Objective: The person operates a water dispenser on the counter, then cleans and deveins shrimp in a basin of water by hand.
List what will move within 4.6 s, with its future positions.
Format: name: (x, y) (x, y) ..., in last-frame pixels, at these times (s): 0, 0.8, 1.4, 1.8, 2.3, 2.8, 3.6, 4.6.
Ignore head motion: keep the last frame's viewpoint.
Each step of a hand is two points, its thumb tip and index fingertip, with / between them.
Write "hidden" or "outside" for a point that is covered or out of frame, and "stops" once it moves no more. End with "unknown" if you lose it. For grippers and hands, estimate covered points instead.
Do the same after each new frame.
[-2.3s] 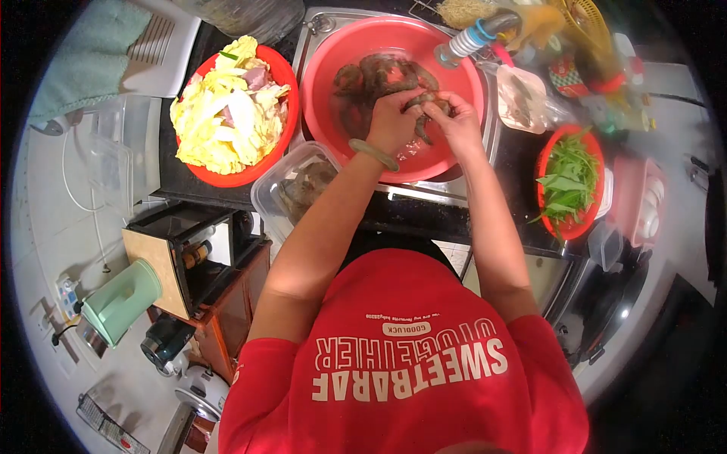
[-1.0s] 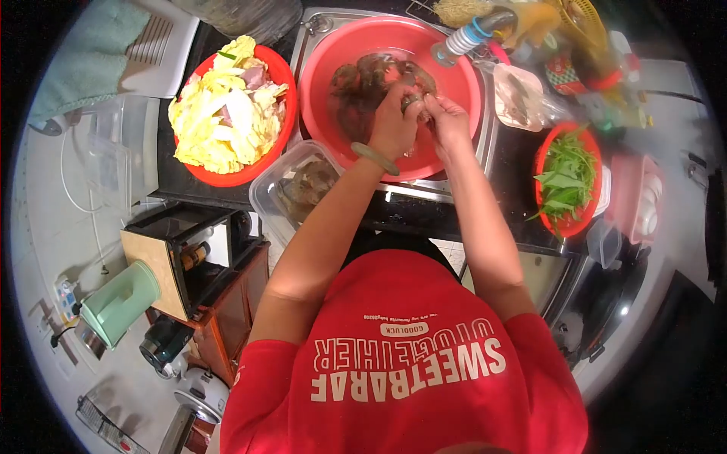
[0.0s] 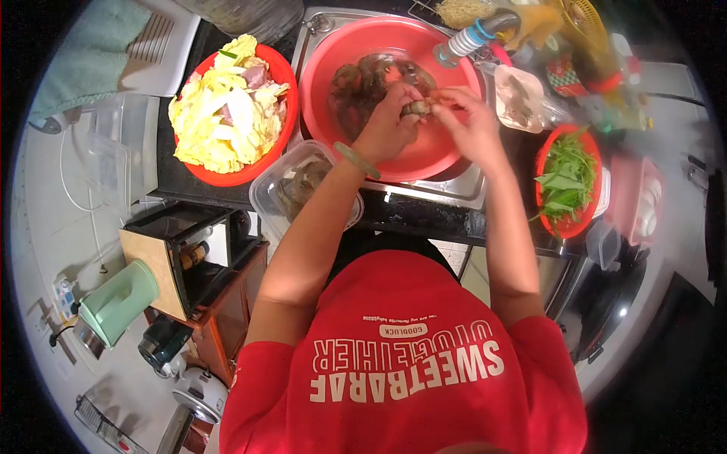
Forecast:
left hand: (415, 119)/(420, 100) (421, 121)/(421, 103) (416, 118)/(419, 97) (409, 118)/(421, 98) (406, 116)/(414, 92) (405, 116)/(412, 89) (396, 120)/(403, 99) (399, 131)/(411, 102)
right hand: (440, 105)/(442, 91) (447, 102)/(440, 101) (433, 117)/(433, 109) (448, 106)/(446, 102) (433, 108)/(431, 103) (432, 111)/(432, 107) (414, 117)/(416, 105) (406, 144)/(405, 131)

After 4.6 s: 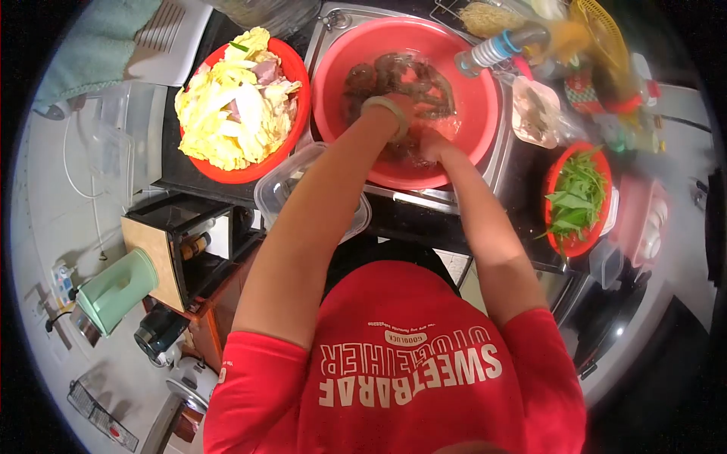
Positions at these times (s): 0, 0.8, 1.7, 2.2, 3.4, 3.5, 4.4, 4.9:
left hand: (412, 137)/(426, 108) (381, 96)/(388, 82) (417, 142)/(421, 120) (424, 127)/(426, 122) (428, 118)/(431, 104) stops
right hand: (417, 149)/(417, 136) (413, 150)/(410, 124) (439, 116)/(433, 115) (443, 125)/(445, 108) (456, 107)/(443, 106) (448, 111)/(437, 110) (438, 112)/(434, 112) (465, 106)/(459, 103)

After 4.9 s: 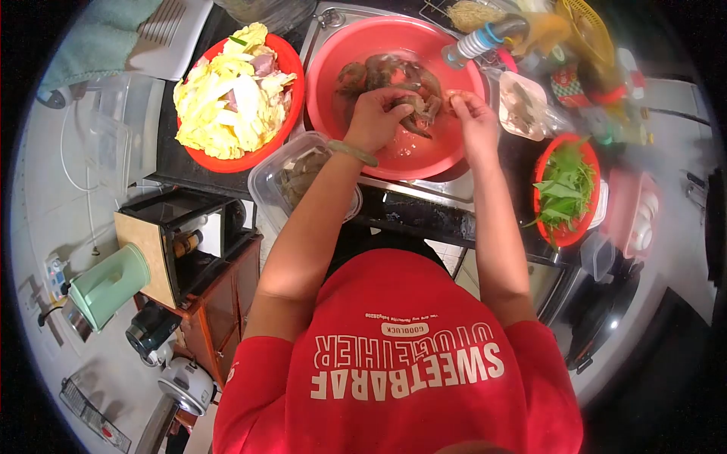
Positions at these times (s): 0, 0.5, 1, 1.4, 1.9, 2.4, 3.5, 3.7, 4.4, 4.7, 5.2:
raw grey shrimp: (416, 108) (415, 108) (415, 109) (415, 110) (415, 107) (412, 105) (395, 104) (403, 117) (414, 106) (347, 137) (312, 182)
left hand: (412, 108)/(417, 98) (410, 107)/(414, 97) (410, 108)/(415, 98) (409, 108)/(413, 98) (402, 105)/(409, 92) (401, 107)/(408, 93) (388, 105)/(384, 88) (403, 121)/(398, 94) (329, 128)/(327, 113) (334, 133)/(336, 124) (315, 187)/(305, 168)
right hand: (452, 97)/(446, 94) (427, 117)/(429, 108) (427, 117)/(427, 108) (427, 113)/(430, 108) (449, 103)/(444, 95) (426, 105)/(425, 98) (401, 101)/(395, 96) (398, 116)/(395, 113) (409, 107)/(408, 101) (352, 123)/(349, 113) (506, 93)/(525, 82)

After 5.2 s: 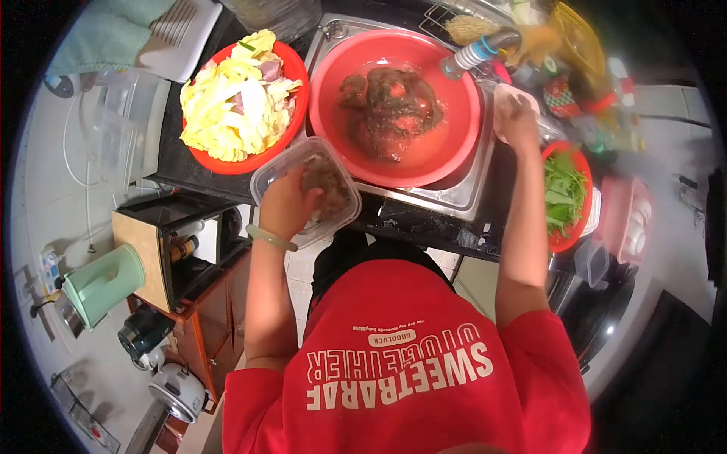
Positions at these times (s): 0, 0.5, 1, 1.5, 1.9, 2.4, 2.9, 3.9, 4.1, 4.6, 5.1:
raw grey shrimp: hidden hidden (396, 117) (426, 123) (423, 117) (422, 121) (424, 116) (423, 109) (422, 109) (425, 116) (429, 118)
left hand: (316, 190)/(307, 171) (316, 170)/(314, 150) (364, 122)/(364, 109) (413, 124)/(417, 114) (416, 118)/(415, 114) (419, 120)/(416, 113) (414, 112)/(419, 104) (418, 111)/(423, 102) (417, 112)/(421, 105) (425, 115)/(429, 116) (425, 114)/(431, 117)
right hand: (501, 103)/(518, 93) (393, 128)/(394, 119) (408, 131)/(407, 125) (425, 130)/(427, 117) (424, 122)/(424, 117) (428, 119)/(419, 118) (441, 110)/(431, 105) (437, 108)/(432, 106) (435, 112)/(436, 112) stops

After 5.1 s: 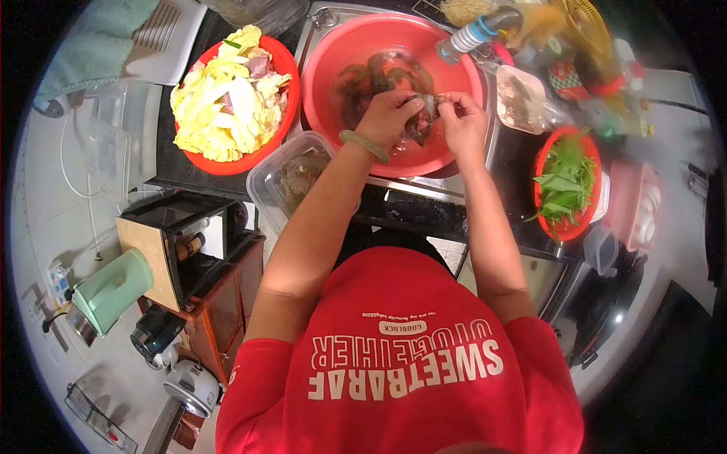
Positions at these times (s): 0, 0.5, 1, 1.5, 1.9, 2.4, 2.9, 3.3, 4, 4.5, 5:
raw grey shrimp: (427, 106) (426, 105) (424, 105) (425, 104) (425, 105) (427, 106) (422, 104) (415, 100) (416, 101) (423, 101) (410, 102)
left hand: (422, 102)/(429, 104) (421, 101)/(428, 103) (420, 103)/(426, 106) (419, 102)/(426, 105) (420, 102)/(427, 105) (418, 100)/(424, 104) (411, 97)/(419, 99) (405, 93)/(413, 94) (407, 94)/(413, 94) (415, 94)/(421, 93) (419, 98)/(415, 99)
right hand: (440, 100)/(440, 97) (439, 101)/(436, 90) (441, 101)/(442, 98) (441, 106)/(438, 98) (439, 104)/(441, 98) (449, 99)/(448, 95) (461, 93)/(458, 92) (473, 95)/(468, 94) (520, 102)/(520, 96) (425, 110)/(421, 101) (421, 103)/(416, 104)

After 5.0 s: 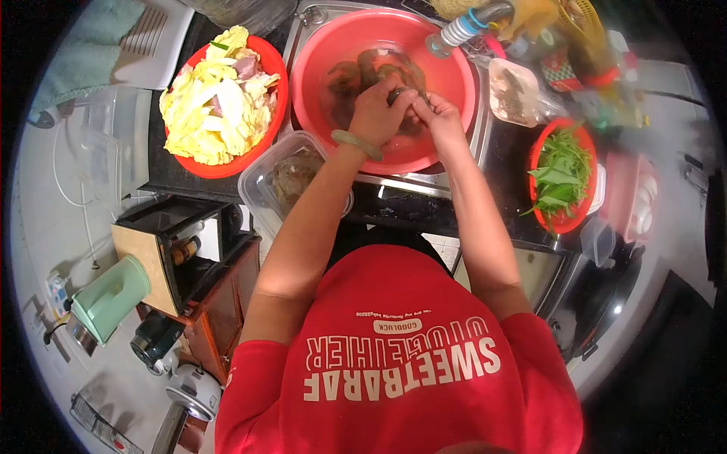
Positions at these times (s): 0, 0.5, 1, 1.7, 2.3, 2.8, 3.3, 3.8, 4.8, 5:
raw grey shrimp: hidden hidden hidden hidden (384, 114) (399, 106) (405, 100) stops
left hand: (410, 94)/(406, 95) (418, 101)/(410, 96) (404, 92)/(412, 97) (325, 165)/(327, 152) (371, 128)/(369, 106) (400, 115)/(393, 104) (400, 107)/(398, 98) (406, 99)/(406, 89) stops
right hand: (412, 99)/(406, 99) (422, 85)/(416, 91) (506, 79)/(515, 74) (403, 130)/(400, 116) (391, 118)/(391, 119) (412, 115)/(413, 108) (413, 108)/(411, 96) (420, 97)/(410, 97) (513, 79)/(520, 74) (461, 87)/(461, 80)

